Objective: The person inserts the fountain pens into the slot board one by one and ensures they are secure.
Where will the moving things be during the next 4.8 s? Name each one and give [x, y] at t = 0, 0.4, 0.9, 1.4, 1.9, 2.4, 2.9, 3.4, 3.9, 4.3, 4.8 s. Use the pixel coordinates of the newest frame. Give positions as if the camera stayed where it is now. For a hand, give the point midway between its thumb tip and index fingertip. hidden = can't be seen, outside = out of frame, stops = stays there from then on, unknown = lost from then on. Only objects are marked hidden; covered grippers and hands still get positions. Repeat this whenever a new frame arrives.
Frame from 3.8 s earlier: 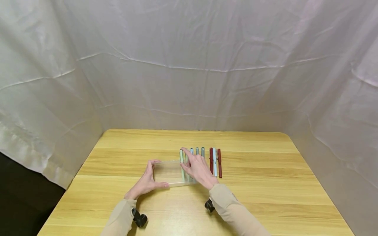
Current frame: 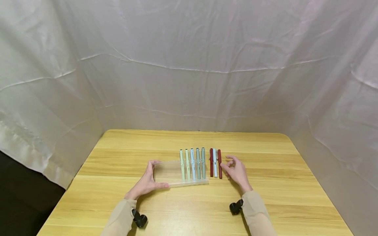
dark red fountain pen: [220, 164] [219, 164] [221, 168] [222, 169] [222, 169] [223, 171] [223, 172] [222, 170] [220, 167] [217, 164] [211, 161]
right hand: [225, 160] [223, 160] [224, 163] [224, 160] [222, 158] [221, 160] [223, 159] [224, 158] [223, 155] [220, 153] [213, 151]

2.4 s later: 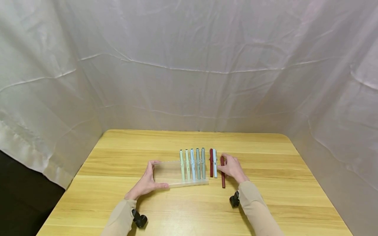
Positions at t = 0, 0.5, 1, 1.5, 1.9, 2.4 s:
dark red fountain pen: [223, 172] [223, 172] [223, 170] [221, 167] [217, 164] [211, 161]
right hand: [221, 160] [223, 160] [224, 158] [223, 156] [220, 153] [213, 151]

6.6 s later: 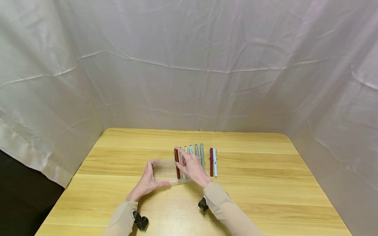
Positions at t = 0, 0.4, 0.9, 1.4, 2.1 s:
right hand: [176, 156] [176, 155] [176, 156] [180, 157] [201, 157]

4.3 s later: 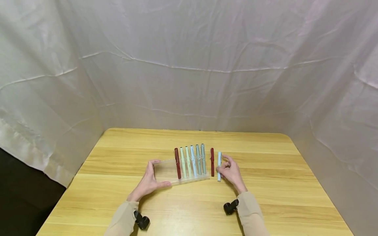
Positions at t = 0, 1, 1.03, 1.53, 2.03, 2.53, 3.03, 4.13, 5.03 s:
light blue fountain pen: [219, 167] [221, 168] [221, 168] [221, 168] [221, 166] [222, 164] [222, 163] [210, 159] [194, 160]
right hand: [221, 161] [222, 162] [222, 162] [222, 162] [221, 159] [223, 156] [224, 154] [212, 152] [196, 154]

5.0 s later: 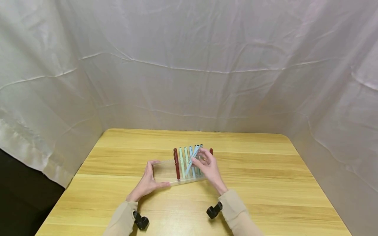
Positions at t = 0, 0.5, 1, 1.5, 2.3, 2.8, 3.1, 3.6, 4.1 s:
light blue fountain pen: [192, 160] [186, 162] [180, 163] [175, 166] [173, 167] [171, 167] [171, 166] [172, 165] hidden
right hand: [195, 154] [188, 157] [182, 159] [176, 162] [173, 161] [170, 161] [170, 159] [170, 157] unknown

